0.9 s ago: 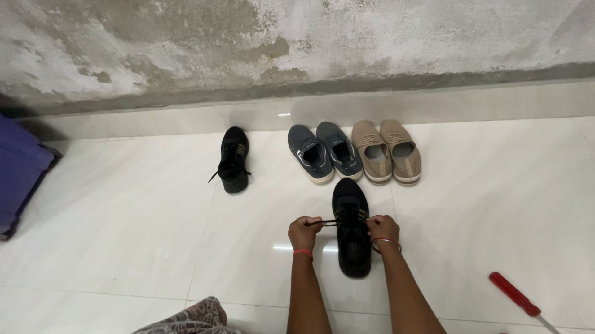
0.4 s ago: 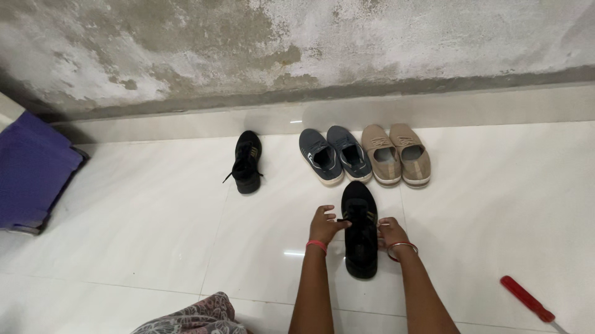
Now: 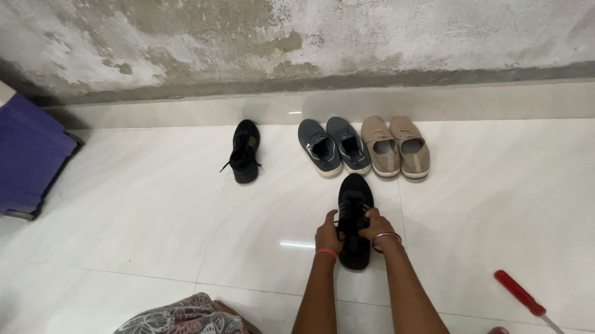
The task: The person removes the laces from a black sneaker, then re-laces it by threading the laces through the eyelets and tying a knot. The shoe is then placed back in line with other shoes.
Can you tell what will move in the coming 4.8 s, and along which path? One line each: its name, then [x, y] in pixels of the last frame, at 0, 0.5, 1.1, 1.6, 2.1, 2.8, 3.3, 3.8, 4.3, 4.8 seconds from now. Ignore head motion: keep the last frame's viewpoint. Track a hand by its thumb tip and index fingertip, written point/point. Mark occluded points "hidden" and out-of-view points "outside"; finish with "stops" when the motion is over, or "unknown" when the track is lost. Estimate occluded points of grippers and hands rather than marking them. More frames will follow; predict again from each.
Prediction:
black sneaker with gold stripes: [355, 222] [321, 207] [299, 146] [285, 145] [285, 145] [285, 145] [285, 145] [285, 139] [289, 128] [289, 128]
black sneaker with gold stripes: [244, 151] [244, 151] [244, 151] [244, 151] [244, 151] [244, 151] [244, 151] [244, 151] [248, 145] [268, 138]
blue-gray sneaker: [319, 148] [319, 148] [319, 148] [312, 137] [314, 146] [311, 147] [311, 134] [310, 118] stops
blue-gray sneaker: [348, 146] [348, 146] [348, 146] [340, 136] [343, 152] [339, 139] [336, 132] [335, 131] [338, 127] [338, 127]
beige knit sneaker: [380, 148] [380, 148] [380, 148] [380, 148] [380, 148] [380, 148] [380, 148] [380, 148] [374, 140] [369, 131]
beige knit sneaker: [410, 148] [410, 148] [410, 148] [410, 148] [410, 148] [410, 148] [410, 148] [410, 148] [403, 138] [393, 127]
left hand: [340, 235]/[334, 213] [302, 202]/[302, 190] [303, 162]/[287, 151] [327, 162]/[316, 142] [325, 172]/[314, 159] [328, 165]/[310, 162] [327, 154]/[318, 160] [289, 156]/[275, 152] [258, 151]/[245, 152] [276, 150]/[265, 136]
right hand: [360, 234]/[370, 213] [324, 199]/[327, 194] [311, 165]/[312, 151] [346, 165]/[343, 154] [343, 170]/[341, 171] [342, 161]/[341, 156] [338, 167]/[338, 155] [337, 155]/[344, 142] [374, 149]/[386, 140] [357, 135]/[363, 137]

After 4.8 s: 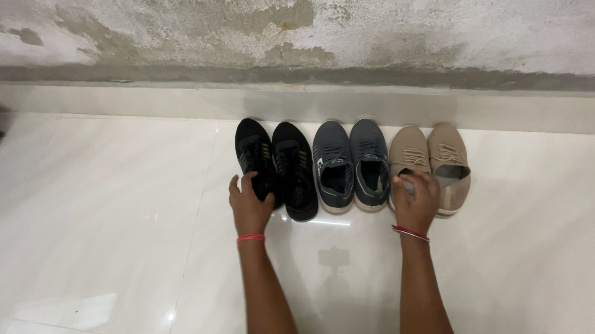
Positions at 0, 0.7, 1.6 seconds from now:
black sneaker with gold stripes: [257, 162] [256, 176] [256, 176]
beige knit sneaker: [410, 168] [410, 183] [410, 183]
beige knit sneaker: [450, 168] [449, 181] [449, 181]
left hand: [270, 194]/[253, 174] [310, 191]/[318, 216] [326, 196]/[331, 221]
right hand: [395, 182]/[403, 180] [364, 186]/[343, 213] [380, 193]/[360, 224]

